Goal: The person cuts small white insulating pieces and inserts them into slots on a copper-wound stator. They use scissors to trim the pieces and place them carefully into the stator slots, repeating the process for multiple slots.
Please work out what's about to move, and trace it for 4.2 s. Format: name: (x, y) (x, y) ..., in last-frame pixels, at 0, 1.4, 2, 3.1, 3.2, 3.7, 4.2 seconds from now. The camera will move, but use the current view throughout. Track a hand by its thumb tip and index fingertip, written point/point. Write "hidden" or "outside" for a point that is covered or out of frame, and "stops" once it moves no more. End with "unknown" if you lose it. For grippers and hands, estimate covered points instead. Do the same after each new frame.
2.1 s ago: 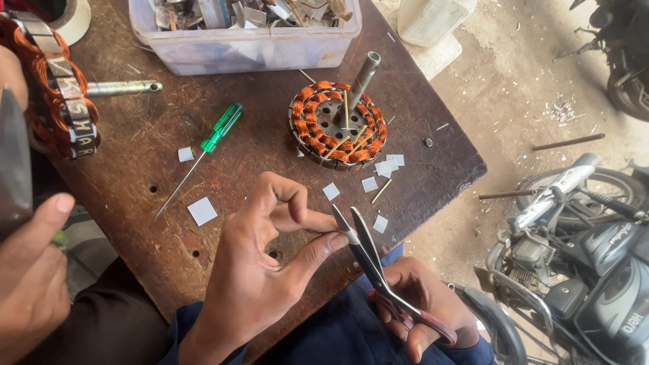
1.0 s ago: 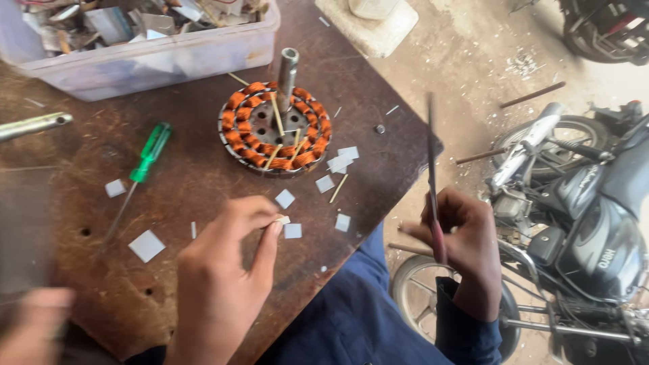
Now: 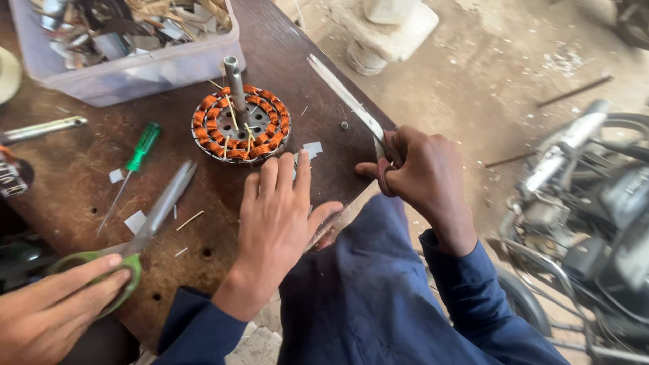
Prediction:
maroon-handled scissors: (369, 126) (423, 224) (439, 242) (448, 247) (447, 246) (453, 250) (458, 258)
small white insulating piece: (302, 156) (383, 201) (398, 224) (424, 247) (422, 247) (431, 253) (438, 267)
left hand: (339, 206)/(298, 150) (385, 214)/(365, 197) (397, 233)/(387, 205) (421, 252)/(415, 239) (418, 252)/(412, 240) (425, 256)/(394, 234) (434, 270)/(398, 242)
right hand: (363, 163)/(397, 164) (438, 262)/(453, 237) (471, 285)/(460, 259) (503, 267)/(438, 258) (504, 267)/(438, 256) (507, 269)/(455, 265) (515, 276)/(453, 267)

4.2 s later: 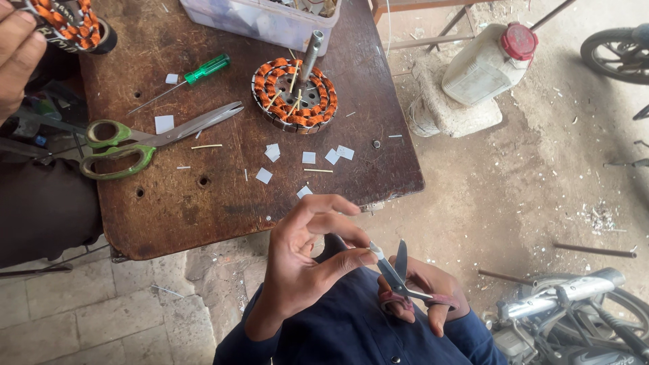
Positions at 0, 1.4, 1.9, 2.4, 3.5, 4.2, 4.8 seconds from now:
maroon-handled scissors: (402, 288) (402, 289) (448, 280) (466, 285) (455, 296) (459, 256) (477, 249)
small white insulating piece: (376, 252) (350, 238) (344, 205) (339, 176) stops
small white insulating piece: (332, 156) (332, 156) (334, 172) (378, 213) (414, 229) (420, 245) (419, 246)
left hand: (371, 258)/(352, 212) (344, 236)/(309, 225) (354, 189)/(346, 168) (395, 236)/(404, 216) (435, 235)/(435, 224) (441, 242)/(450, 244) (442, 250)/(448, 243)
right hand: (447, 331)/(392, 296) (426, 353)/(414, 322) (454, 341)/(451, 315) (470, 342)/(467, 319) (480, 362)/(457, 334) (439, 300)/(447, 279) (451, 279)/(463, 259)

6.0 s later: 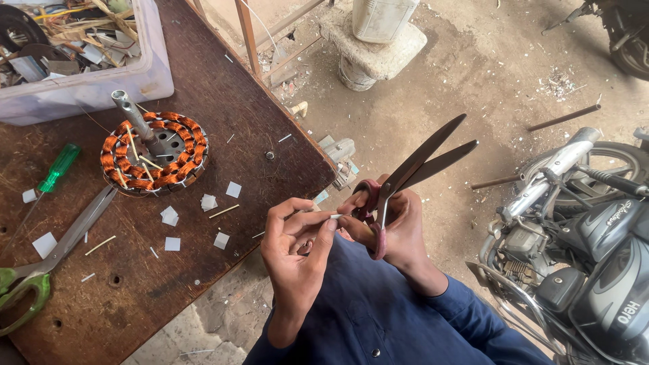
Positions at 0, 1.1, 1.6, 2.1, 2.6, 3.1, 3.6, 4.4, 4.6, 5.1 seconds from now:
maroon-handled scissors: (388, 191) (321, 150) (280, 116) (209, 100) stops
copper-wound stator with shaft: (154, 151) (154, 151) (154, 151) (154, 151) (154, 151) (154, 151) (152, 140) (168, 148) (171, 147) (177, 144)
small white insulating piece: (336, 217) (245, 220) (218, 233) (257, 205) (257, 192) (243, 126) (195, 139) (212, 115) (216, 109) (226, 95)
left hand: (330, 222)/(310, 202) (242, 227)/(235, 218) (215, 239)/(205, 233) (250, 212)/(246, 215) (227, 259)/(212, 234) (179, 255)/(168, 223) (139, 155)/(133, 131) (169, 175)/(151, 153) (181, 168)/(169, 156) (191, 162)/(179, 125)
right hand: (342, 224)/(361, 210) (340, 191)/(361, 169) (322, 156)/(332, 138) (267, 200)/(247, 183) (265, 189)/(256, 188) (260, 129)/(243, 119) (203, 142)/(196, 136) (225, 150)/(201, 147) (227, 135)/(202, 135) (236, 96)/(224, 89)

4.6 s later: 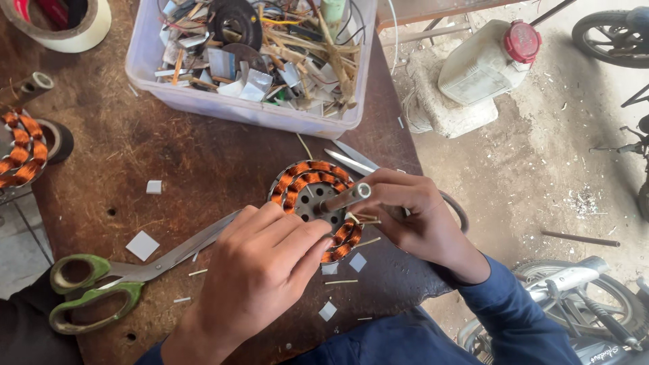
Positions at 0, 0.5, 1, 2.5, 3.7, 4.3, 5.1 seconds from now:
copper-wound stator with shaft: (316, 209) (322, 211) (320, 213) (327, 210) (330, 212) stops
small white insulating piece: (382, 183) (397, 169) (389, 161) hidden hidden hidden hidden
left hand: (325, 246)/(323, 232) (329, 233)/(336, 186) (348, 207)/(343, 177) (348, 185)/(338, 174) (355, 183)/(349, 178) (352, 186)/(348, 175) (354, 189)/(352, 166)
right hand: (375, 212)/(353, 207) (406, 174)/(401, 164) (397, 180)/(392, 158) (376, 213)/(378, 203) (365, 186)/(358, 160) (364, 186)/(366, 166) (363, 195)/(364, 181)

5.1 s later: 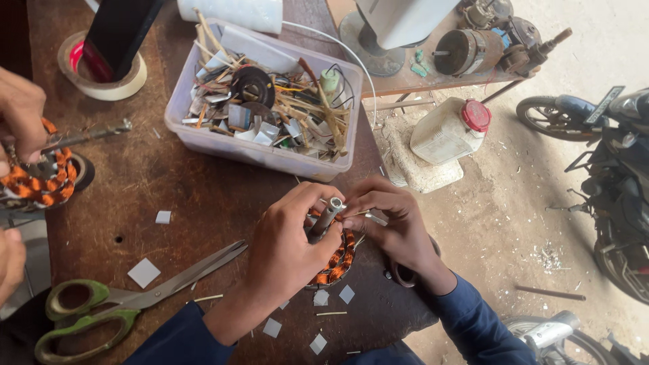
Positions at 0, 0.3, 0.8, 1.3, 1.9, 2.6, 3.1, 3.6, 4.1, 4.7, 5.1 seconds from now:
left hand: (338, 220)/(337, 202) (341, 221)/(338, 204) (348, 226)/(344, 208) (340, 220)/(325, 197) (336, 216)/(320, 193) (336, 213)/(319, 192) (337, 213)/(320, 192) (337, 215)/(319, 196) (338, 213)/(320, 196) (339, 211)/(322, 191) (352, 201)/(352, 187)
right hand: (345, 228)/(345, 216) (348, 227)/(349, 217) (353, 235)/(362, 224) (358, 227)/(356, 220) (354, 225)/(353, 214) (356, 215)/(353, 204) (353, 222)/(354, 212) (353, 219)/(365, 205) (356, 215)/(368, 201) (352, 219)/(380, 194) (355, 229)/(377, 181)

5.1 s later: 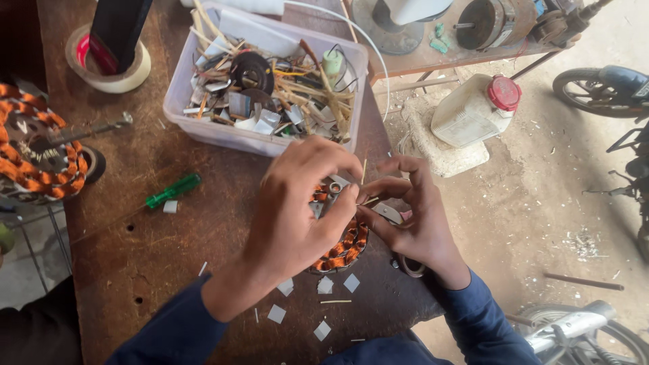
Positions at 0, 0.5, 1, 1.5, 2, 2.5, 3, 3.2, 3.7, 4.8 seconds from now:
left hand: (353, 188)/(353, 174) (397, 192)/(387, 183) (372, 182)/(359, 181) (365, 186)/(361, 192) (344, 208)/(333, 178) (337, 196)/(335, 182) (346, 202)/(342, 184) (343, 199)/(340, 181) (339, 195)/(336, 176) (335, 205)/(333, 176)
right hand: (362, 216)/(385, 167) (368, 215)/(388, 146) (368, 215)/(349, 190) (365, 213)/(357, 197) (365, 212)/(347, 199) (359, 211)/(344, 202) (391, 211)/(353, 203) (387, 208)/(357, 199) (364, 212)/(365, 195) (362, 211)/(364, 189)

